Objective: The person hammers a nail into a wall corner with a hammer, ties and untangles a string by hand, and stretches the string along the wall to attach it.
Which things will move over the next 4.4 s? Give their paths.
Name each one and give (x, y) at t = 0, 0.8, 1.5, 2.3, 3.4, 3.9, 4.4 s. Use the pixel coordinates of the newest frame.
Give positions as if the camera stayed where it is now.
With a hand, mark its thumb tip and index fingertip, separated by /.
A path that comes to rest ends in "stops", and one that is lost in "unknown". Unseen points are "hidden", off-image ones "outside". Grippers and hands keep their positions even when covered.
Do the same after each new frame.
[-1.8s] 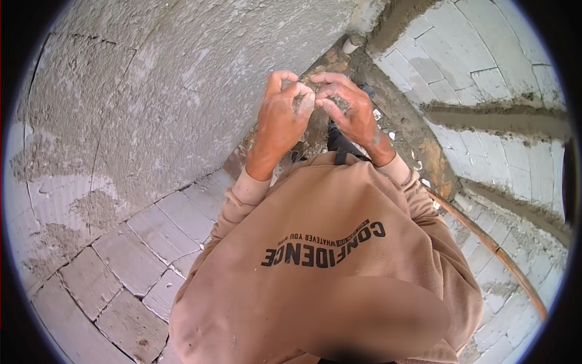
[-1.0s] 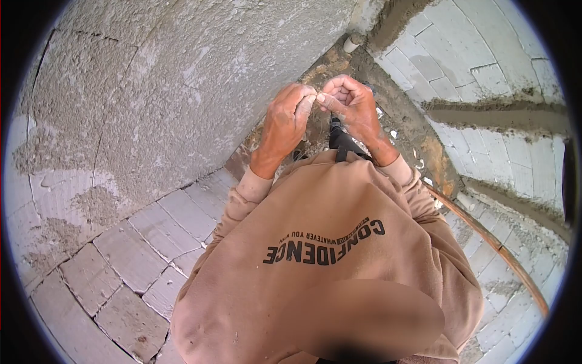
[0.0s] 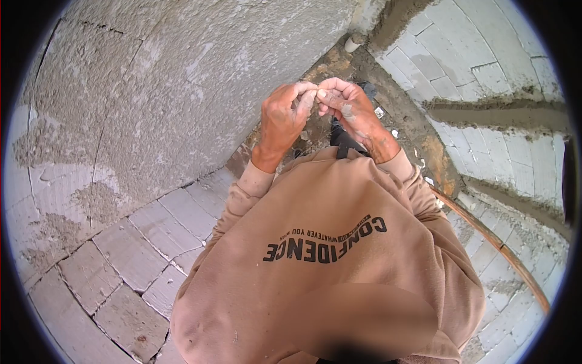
thin pale string: (317, 89) (308, 99) (346, 72) (330, 51) (325, 54) stops
left hand: (313, 92)/(312, 87) (298, 89)/(300, 87) (330, 72)/(340, 84) (325, 56)/(326, 59) (312, 62)/(313, 65) (308, 71)/(309, 74) (310, 66)/(312, 67)
right hand: (320, 94)/(318, 93) (318, 97)/(311, 99) (350, 44)/(349, 46) (343, 39)/(342, 41) (336, 40)/(336, 40) (339, 40)/(339, 41) (341, 38)/(343, 37)

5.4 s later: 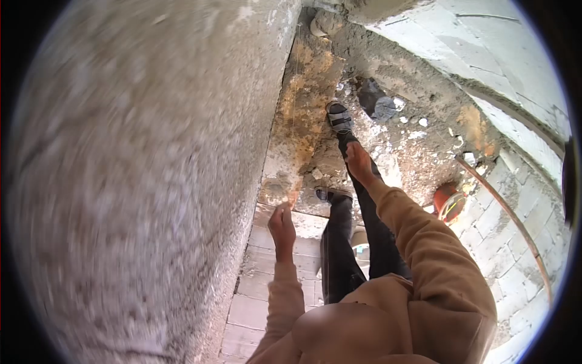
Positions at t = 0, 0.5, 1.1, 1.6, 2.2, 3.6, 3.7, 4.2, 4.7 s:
thin pale string: (293, 123) (335, 304) (337, 302) (339, 301) (318, 253) (308, 255) (307, 255) (306, 255) (293, 261)
left hand: (287, 206)/(289, 203) (268, 297)/(266, 295) (259, 292)/(260, 290) (254, 247)/(254, 246) (253, 239)/(255, 237) (253, 246)/(255, 247) (252, 247)/(254, 248) (252, 249)/(252, 248) (243, 261)/(243, 260)
right hand: (348, 151)/(348, 146) (358, 218)/(358, 216) (333, 237)/(337, 232) (340, 238)/(343, 235) (335, 237)/(337, 238) (257, 201)/(256, 199) (257, 201)/(256, 200) (256, 200)/(255, 199) (256, 234)/(254, 235)

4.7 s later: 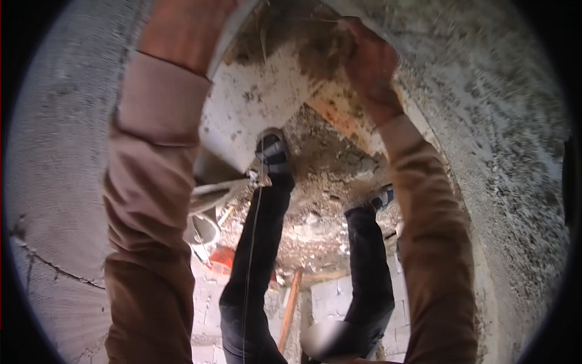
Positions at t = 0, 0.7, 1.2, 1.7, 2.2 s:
thin pale string: (256, 207) (251, 329) hidden hidden outside
left hand: outside (266, 346)/(272, 342) outside outside outside
right hand: (349, 34)/(343, 22) (332, 333)/(332, 320) unknown

